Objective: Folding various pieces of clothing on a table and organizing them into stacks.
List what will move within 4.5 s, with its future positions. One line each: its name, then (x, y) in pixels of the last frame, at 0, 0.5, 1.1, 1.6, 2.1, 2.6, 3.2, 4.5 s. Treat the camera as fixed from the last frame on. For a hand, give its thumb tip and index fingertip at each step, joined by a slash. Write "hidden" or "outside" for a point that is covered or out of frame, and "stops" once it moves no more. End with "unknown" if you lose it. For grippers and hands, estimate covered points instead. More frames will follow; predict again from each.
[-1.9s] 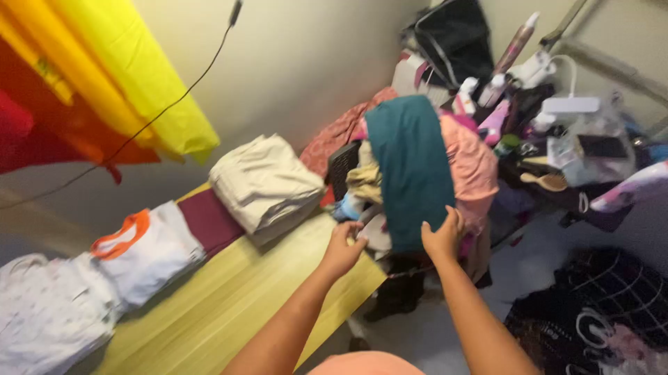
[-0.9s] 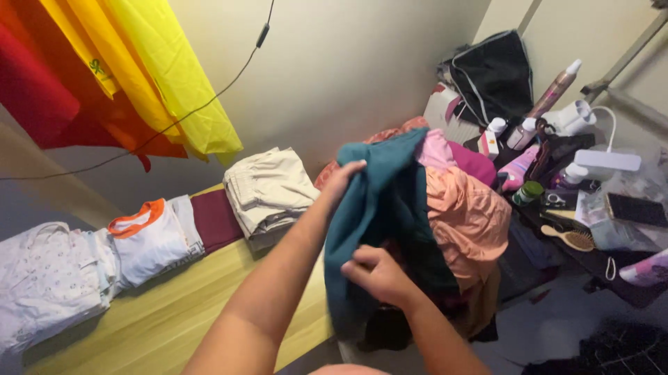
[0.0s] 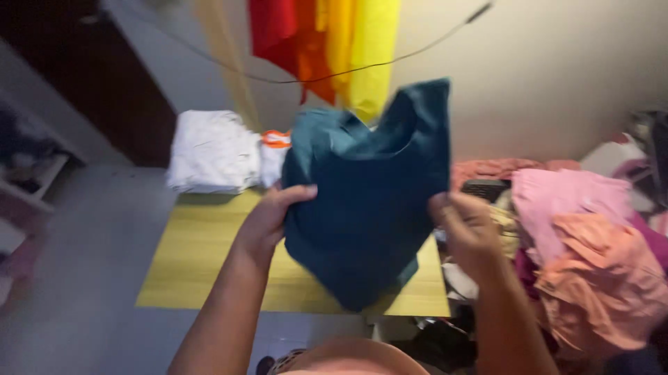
dark teal long-sleeve shirt: (365, 203) (289, 244) (287, 269) (300, 258) (308, 223) (303, 158) (316, 188) (300, 238)
left hand: (311, 190)/(322, 167) (218, 207)/(223, 191) (270, 217)/(276, 207) (269, 226)/(289, 225) (246, 150)/(265, 137) (210, 84)/(228, 45) (251, 115)/(271, 95) (324, 182)/(316, 140)
right hand: (442, 200)/(444, 226) (356, 228)/(362, 165) (284, 231)/(276, 222) (339, 193)/(349, 186) (379, 145)/(369, 118) (370, 89)/(373, 30) (377, 118)/(379, 94) (311, 169)/(316, 167)

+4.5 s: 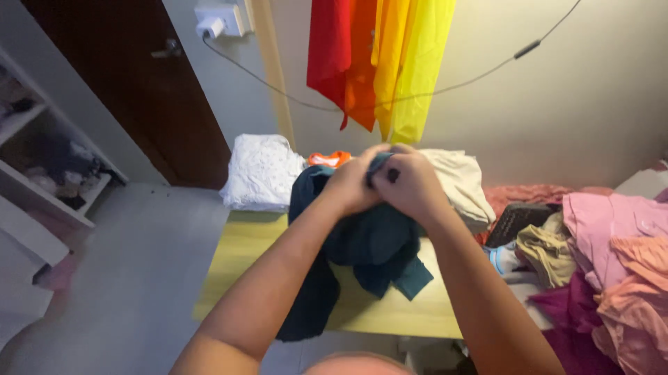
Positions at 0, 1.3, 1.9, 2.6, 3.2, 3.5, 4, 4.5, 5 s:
dark teal long-sleeve shirt: (360, 240) (309, 244) (324, 243) (324, 258) (340, 273) (359, 275) (334, 202) (331, 225) (337, 236)
left hand: (392, 184)/(384, 146) (279, 213)/(283, 199) (288, 263)/(294, 247) (279, 305)/(275, 260) (323, 275)/(335, 263) (335, 270)/(344, 261) (286, 188)/(291, 181) (254, 208)/(259, 204) (231, 169)/(215, 158)
right hand: (383, 171)/(386, 170) (335, 218)/(339, 191) (353, 254)/(374, 217) (375, 279)/(376, 252) (372, 258)/(365, 261) (388, 246)/(378, 246) (449, 209)/(432, 192) (485, 208)/(484, 204) (464, 217)/(460, 212)

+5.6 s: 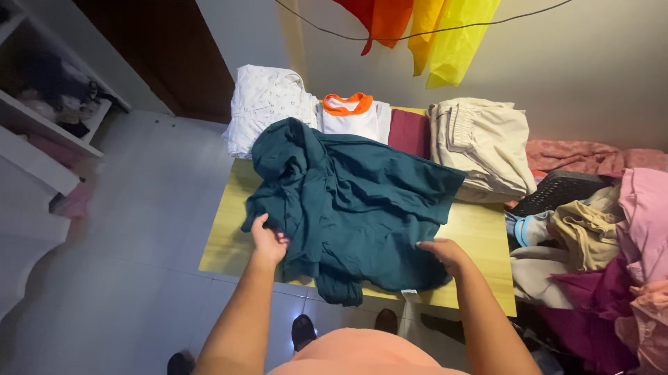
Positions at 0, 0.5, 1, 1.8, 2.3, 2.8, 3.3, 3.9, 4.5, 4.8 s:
dark teal long-sleeve shirt: (350, 208) (342, 195) (338, 211) (353, 205) (347, 209) (341, 200) (347, 206) (356, 209) (382, 175) (380, 200)
left hand: (268, 214)/(275, 220) (219, 175)/(225, 171) (232, 249)/(212, 228) (271, 213)/(266, 189) (243, 230)/(243, 175) (291, 230)/(291, 227) (268, 185)/(290, 200) (230, 161)/(225, 164) (163, 109)/(166, 99) (180, 126)/(188, 135)
right hand: (417, 243)/(424, 249) (511, 195)/(499, 183) (485, 233)/(475, 215) (505, 213)/(482, 201) (532, 204)/(522, 206) (461, 206)/(452, 211) (459, 221)/(454, 230) (539, 183)/(530, 184) unknown

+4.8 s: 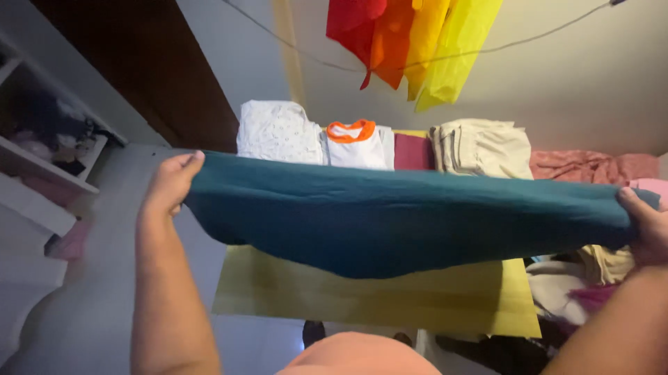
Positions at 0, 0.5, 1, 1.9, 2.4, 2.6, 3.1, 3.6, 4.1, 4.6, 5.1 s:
dark teal long-sleeve shirt: (397, 217) (384, 146) (366, 236) (363, 250) (358, 244) stops
left hand: (203, 151)/(209, 159) (126, 94)/(128, 99) (233, 261)/(226, 264) (246, 257)/(244, 253) (307, 233)/(305, 230) (311, 234)/(309, 223) (228, 268)/(216, 271) (274, 252)/(271, 243) (330, 277)/(326, 265) (319, 276)/(316, 268) (273, 245)/(281, 246)
right hand: (616, 189)/(608, 190) (598, 199)/(595, 202) (510, 270)/(506, 273) (490, 293)/(505, 286) (486, 267)/(485, 261) (470, 263)/(476, 254) (490, 278)/(504, 288) (381, 203)/(395, 202) (363, 193)/(355, 185) (486, 252)/(469, 251) (500, 242)/(499, 232)

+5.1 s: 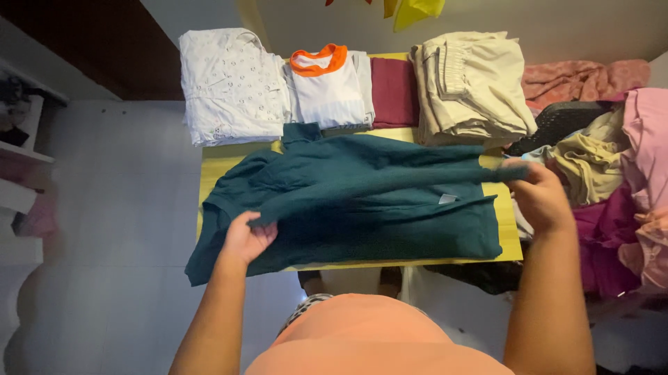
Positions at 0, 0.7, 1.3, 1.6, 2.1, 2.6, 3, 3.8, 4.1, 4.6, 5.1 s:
left hand: (257, 212)/(267, 213) (276, 242)/(263, 252) (302, 204)/(301, 195) (303, 240)/(300, 231) (278, 241)/(281, 237) (328, 212)/(321, 208) (320, 218)/(311, 215) (299, 196)/(290, 184) (291, 152)/(298, 147) (304, 145)/(304, 134) (220, 12)/(214, 8)
right hand: (501, 184)/(500, 174) (452, 201)/(464, 202) (477, 233)/(486, 229) (466, 219)/(481, 221) (502, 202)/(513, 204) (456, 221)/(468, 202) (476, 214)/(474, 206) (438, 212)/(443, 195) (456, 163)/(466, 150) (451, 175)/(460, 161) (460, 177)/(469, 174)

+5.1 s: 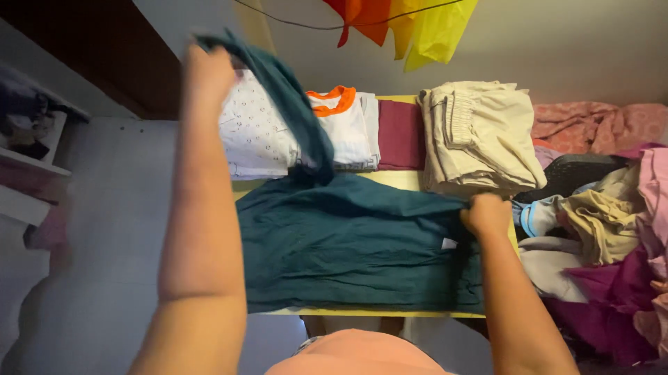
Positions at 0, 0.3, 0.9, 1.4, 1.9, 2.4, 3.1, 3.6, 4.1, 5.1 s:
dark teal long-sleeve shirt: (344, 240) (340, 236) (340, 248) (345, 250) (348, 251) (351, 247) (356, 250) (360, 248) (354, 244) (348, 256)
left hand: (223, 52)/(218, 46) (85, 44)/(83, 34) (260, 220)/(257, 223) (228, 223)/(227, 226) (248, 202)/(227, 192) (202, 208)/(210, 212) (219, 220)/(213, 215) (221, 195)/(220, 201) (273, 254)/(260, 246) (275, 230)/(268, 216)
right hand: (463, 214)/(473, 210) (475, 210)/(487, 195) (450, 229)/(451, 206) (475, 233)/(474, 218) (482, 226)/(495, 221) (490, 191)/(508, 186) (490, 214)/(504, 199) (444, 229)/(454, 207) (324, 242)/(330, 240) (474, 187)/(481, 183)

